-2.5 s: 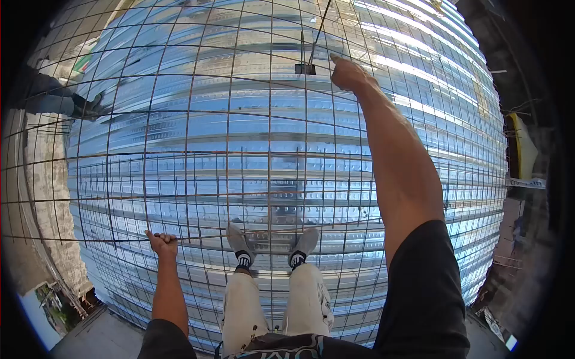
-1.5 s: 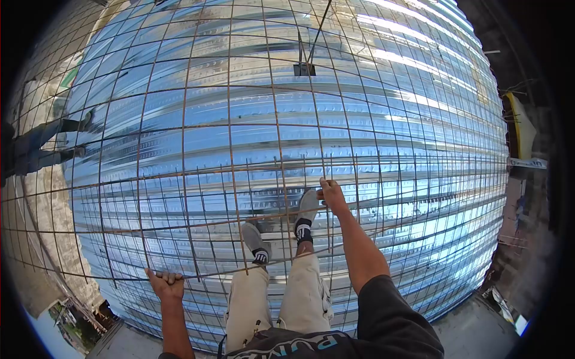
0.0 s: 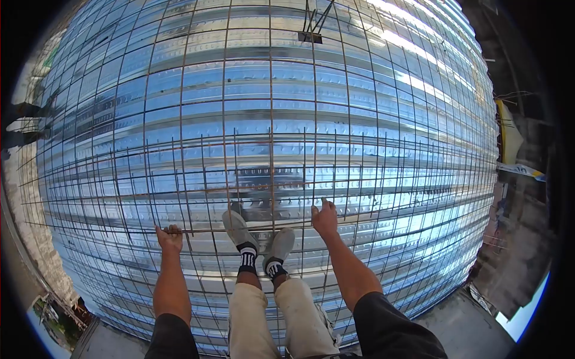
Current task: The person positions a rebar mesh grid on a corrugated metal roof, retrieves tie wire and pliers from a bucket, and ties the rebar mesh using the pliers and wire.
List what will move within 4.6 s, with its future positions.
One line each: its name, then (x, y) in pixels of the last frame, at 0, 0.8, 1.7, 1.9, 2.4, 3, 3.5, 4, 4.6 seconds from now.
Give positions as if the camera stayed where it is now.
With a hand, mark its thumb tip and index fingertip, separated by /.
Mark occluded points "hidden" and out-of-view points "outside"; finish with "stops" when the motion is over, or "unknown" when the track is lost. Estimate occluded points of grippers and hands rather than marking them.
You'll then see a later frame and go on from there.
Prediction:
rebar mesh grid panel: (270, 49) (273, 29) stops
left hand: (155, 226)/(167, 229) (200, 300)/(204, 300) (169, 303)/(174, 302) (158, 297)/(163, 295) (146, 279)/(152, 279) (186, 307)/(188, 301) (206, 315)/(208, 309) (209, 337)/(209, 330) (193, 325)/(197, 320)
right hand: (314, 207)/(325, 198) (334, 261)/(337, 261) (338, 297)/(333, 296) (332, 308)/(327, 307) (328, 320)/(323, 317) (374, 305)/(369, 300) (387, 296)/(381, 293) (393, 268)/(387, 265) (390, 273)/(386, 272)

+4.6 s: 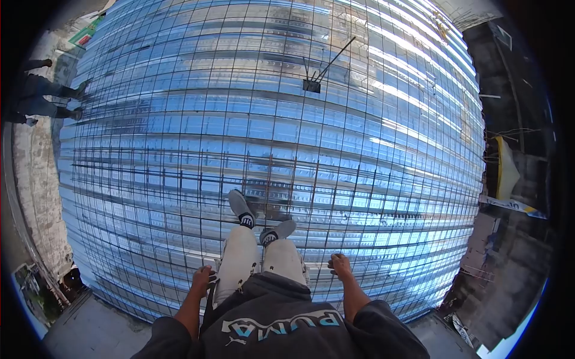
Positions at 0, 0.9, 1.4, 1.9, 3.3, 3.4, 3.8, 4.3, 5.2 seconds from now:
rebar mesh grid panel: (280, 81) (283, 110) (278, 101) (279, 95) (286, 79) (286, 76) (285, 76) (285, 76) (284, 82)
left hand: (209, 265)/(211, 267) (249, 199)/(239, 198) (241, 199)/(239, 204) (240, 202)/(239, 210) (242, 208)/(236, 212) stops
right hand: (334, 253)/(333, 255) (286, 199)/(291, 200) (289, 201)/(288, 207) (296, 207)/(293, 212) (301, 205)/(295, 214) stops

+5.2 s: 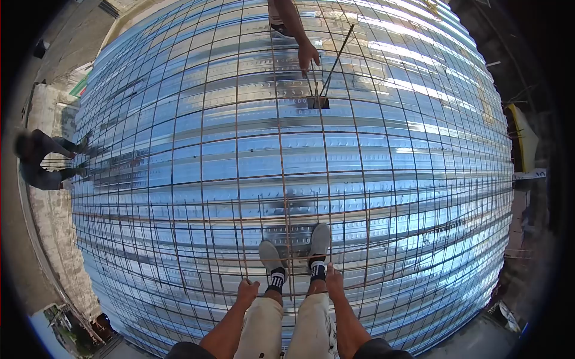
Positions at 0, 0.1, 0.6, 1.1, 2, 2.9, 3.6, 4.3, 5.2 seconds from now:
rebar mesh grid panel: (277, 103) (277, 104) (278, 106) (279, 107) (279, 108) (278, 108) (278, 109) (280, 158) (277, 109)
left hand: (259, 281)/(253, 286) (259, 281)/(252, 286) (258, 280)/(252, 285) (260, 287)/(253, 292) (260, 289)/(253, 295) (261, 287)/(253, 293) (259, 283)/(251, 286) (257, 263)/(254, 265) (259, 270)/(254, 273)
right hand: (331, 264)/(326, 272) (328, 265)/(327, 271) (330, 263)/(325, 272) (335, 269)/(331, 279) (336, 270)/(332, 278) (335, 268)/(331, 278) (330, 263)/(325, 272) (318, 251)/(314, 258) (322, 261)/(320, 261)

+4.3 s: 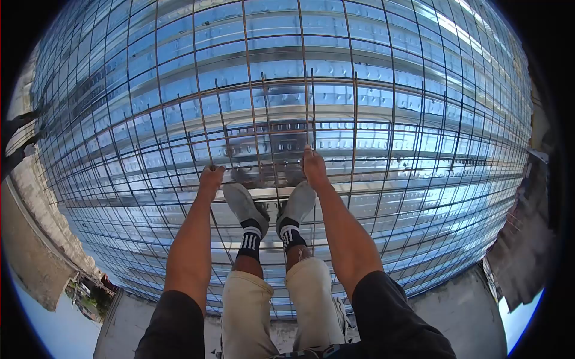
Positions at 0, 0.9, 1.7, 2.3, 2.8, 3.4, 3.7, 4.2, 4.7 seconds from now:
rebar mesh grid panel: (247, 22) outside outside outside (254, 6) (263, 59) (267, 74) (269, 82) (273, 61)
left hand: (224, 166)/(220, 170) (222, 173)/(217, 178) (217, 180)/(215, 190) (218, 182)/(215, 191) (209, 171)/(215, 186) (213, 163)/(221, 177) (219, 158)/(226, 171) (225, 155)/(229, 170) (224, 159)/(225, 170)
right hand: (307, 147)/(302, 159) (312, 159)/(310, 161) (317, 167)/(314, 169) (315, 166)/(312, 166) (315, 165)/(312, 168) (314, 162)/(310, 164) (320, 177)/(317, 179) (320, 172)/(315, 178) (321, 170)/(318, 175)

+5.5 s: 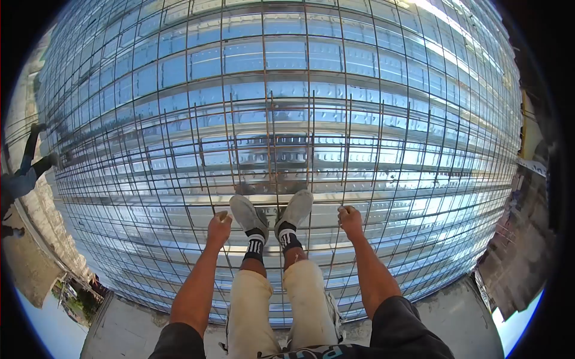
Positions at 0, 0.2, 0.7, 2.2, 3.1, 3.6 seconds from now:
left hand: (229, 215)/(225, 212) (207, 284)/(208, 281) (204, 333)/(208, 323) (182, 333)/(193, 326) (42, 97)/(65, 104) unknown
right hand: (341, 208)/(338, 212) (366, 259)/(362, 261) (366, 326)/(361, 326) (409, 304)/(403, 294) (445, 282)/(436, 282) (490, 196)/(471, 208)

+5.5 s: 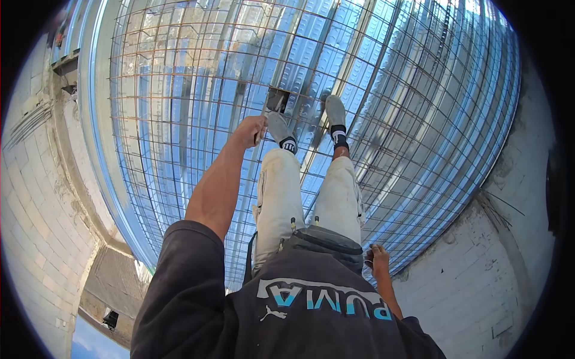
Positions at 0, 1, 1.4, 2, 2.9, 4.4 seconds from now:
left hand: (263, 116)/(265, 124) (277, 199)/(273, 201) (312, 166)/(303, 170) (366, 30)/(352, 35) (515, 71)/(505, 67) (525, 158)/(522, 158)
right hand: (374, 246)/(370, 248) (410, 219)/(406, 220) (413, 220)/(408, 220) (385, 230)/(380, 229) (505, 183)/(503, 182) (537, 111)/(535, 111)

